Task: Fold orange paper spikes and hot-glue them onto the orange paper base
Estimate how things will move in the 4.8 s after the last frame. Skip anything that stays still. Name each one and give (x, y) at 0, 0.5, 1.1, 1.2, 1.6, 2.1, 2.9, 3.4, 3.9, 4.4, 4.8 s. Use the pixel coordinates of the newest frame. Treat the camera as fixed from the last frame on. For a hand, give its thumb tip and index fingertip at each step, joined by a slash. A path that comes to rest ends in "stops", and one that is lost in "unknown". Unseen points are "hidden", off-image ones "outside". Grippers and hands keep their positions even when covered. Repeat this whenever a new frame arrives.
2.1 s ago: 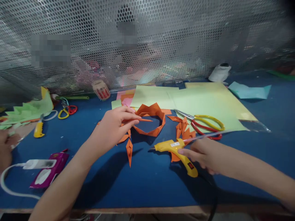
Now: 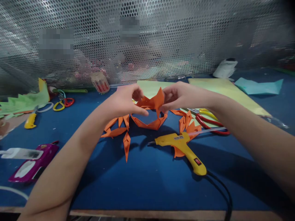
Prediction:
folded orange paper spike: (158, 101) (156, 104) (152, 101) (151, 101) (150, 102) (151, 103) (150, 104) (150, 103) (150, 103) (147, 103) (147, 103)
left hand: (148, 116)/(143, 102) (147, 125)/(151, 117) (144, 122)/(147, 113) (145, 122)/(147, 114) (148, 120)/(147, 116) (149, 120)/(146, 116) (148, 118)/(149, 115) (149, 117)/(151, 114) stops

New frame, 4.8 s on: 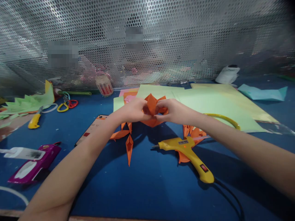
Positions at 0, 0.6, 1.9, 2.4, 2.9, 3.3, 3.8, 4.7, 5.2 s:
orange paper crown base: (153, 113) (152, 112) (154, 112) (155, 113) (156, 113) (160, 113) stops
folded orange paper spike: (152, 106) (152, 106) (152, 109) (153, 109) (153, 112) (151, 112) (151, 107) stops
folded orange paper spike: hidden hidden hidden hidden hidden (184, 117) (184, 117) (180, 113) (180, 102)
left hand: (152, 117)/(153, 117) (150, 121)/(152, 117) (150, 120)/(154, 119) (151, 123)/(156, 119) (154, 123)/(153, 122) (153, 122)/(150, 123) (155, 125)/(154, 118) (150, 120)/(153, 115) (152, 119)/(153, 115)
right hand: (156, 117)/(155, 118) (157, 120)/(152, 117) (158, 118)/(153, 119) (158, 120)/(154, 120) (163, 115)/(161, 114) (174, 103)/(167, 104) (181, 100)/(177, 99) (185, 117)/(181, 116) (183, 103)/(177, 101)

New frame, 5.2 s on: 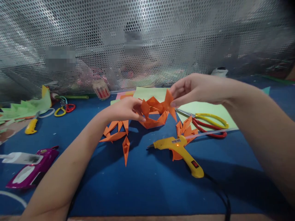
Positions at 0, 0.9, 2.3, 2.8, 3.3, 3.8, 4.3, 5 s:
orange paper crown base: (153, 114) hidden (149, 114) (149, 114) (149, 114) (152, 114) (150, 119) (150, 119)
folded orange paper spike: (170, 104) (157, 111) (130, 149) (143, 156) (143, 156) (143, 156) (143, 156) (136, 165)
folded orange paper spike: (126, 149) (126, 149) (126, 149) (125, 160) (135, 169) (150, 136) (150, 129) (148, 126)
right hand: (172, 105)/(168, 103) (162, 113)/(158, 112) (135, 141)/(125, 138) (128, 153)/(126, 157) (139, 163)/(138, 166) (153, 145)/(155, 150) (159, 129)/(148, 128) (144, 159)/(139, 161)

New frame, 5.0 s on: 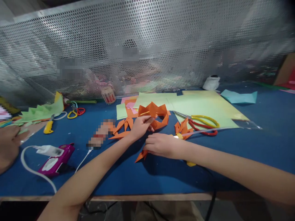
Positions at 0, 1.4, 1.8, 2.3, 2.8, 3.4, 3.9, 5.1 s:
folded orange paper spike: (142, 155) (148, 146) stops
folded orange paper spike: (151, 125) (154, 114) (154, 112) (154, 113) (154, 113) (153, 110) (153, 120) (153, 119)
folded orange paper spike: (121, 136) (121, 136) (121, 136) (121, 136) (121, 136) (121, 136) (126, 134) (149, 117)
left hand: (157, 117)/(157, 121) (156, 123)/(158, 119) (157, 122)/(158, 119) (159, 121)/(159, 122) (156, 119)/(153, 116) (157, 118)/(153, 119) (124, 134)/(122, 135) (154, 121)/(149, 114)
right hand: (148, 151)/(144, 153) (156, 119)/(158, 116) (156, 117)/(157, 113) (156, 117)/(157, 116) (156, 116)/(157, 116) (156, 115)/(158, 115) (152, 124)/(157, 125) (150, 131)/(151, 129)

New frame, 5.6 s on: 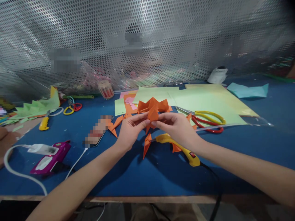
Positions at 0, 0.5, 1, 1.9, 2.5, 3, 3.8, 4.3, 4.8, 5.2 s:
folded orange paper spike: (153, 114) (151, 115) (150, 120) (145, 121) (147, 120) (147, 121) (153, 124) (154, 124) (154, 123) (146, 118)
folded orange paper spike: (149, 122) (149, 119) (147, 118) (142, 118) (145, 117) (144, 119) hidden hidden hidden (145, 118)
folded orange paper spike: (189, 118) (189, 118) (189, 118) (189, 118) (183, 123) (154, 123) (153, 125) (154, 124) (153, 123) (179, 113)
left hand: (153, 121)/(151, 114) (152, 124)/(149, 118) (154, 128)/(153, 121) (152, 124)/(151, 120) (155, 128)/(152, 121) (152, 121)/(152, 123) (160, 130)/(159, 130) (160, 130)/(161, 130) (158, 130)/(158, 125) (150, 122)/(149, 121)
right hand: (152, 123)/(150, 123) (151, 123)/(150, 124) (150, 128)/(153, 127) (185, 118)/(183, 117) (180, 119)/(179, 116) (161, 123)/(156, 116) (156, 129)/(153, 111) (157, 130)/(154, 113) (158, 127)/(153, 112) (183, 111)/(174, 105)

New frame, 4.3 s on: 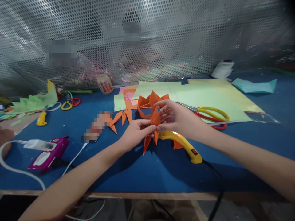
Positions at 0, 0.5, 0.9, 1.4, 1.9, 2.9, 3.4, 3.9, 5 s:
yellow hot glue gun: (180, 139) (180, 139) (180, 139) (180, 139) (180, 139) (180, 139) (180, 136) (195, 121) (188, 132)
folded orange paper spike: (153, 99) (153, 99) (153, 99) (153, 99) (142, 103) stops
folded orange paper spike: (155, 120) (154, 119) (147, 114) (137, 121) (140, 129) hidden hidden hidden hidden
folded orange paper spike: hidden hidden (145, 113) (128, 109) (129, 106) stops
folded orange paper spike: (157, 120) (156, 119) (185, 108) (187, 104) (178, 107) (148, 118) (145, 117) (145, 116) (143, 118)
left hand: (161, 127)/(162, 126) (160, 126)/(159, 121) (151, 118)/(150, 117) (131, 113)/(132, 109) (143, 120)/(143, 112) (156, 121)/(155, 120) (153, 121)/(148, 118) (152, 123)/(136, 121) (154, 127)/(152, 122)
right hand: (158, 126)/(155, 108) (159, 123)/(154, 107) (186, 107)/(177, 100) (188, 103)/(188, 106) unknown

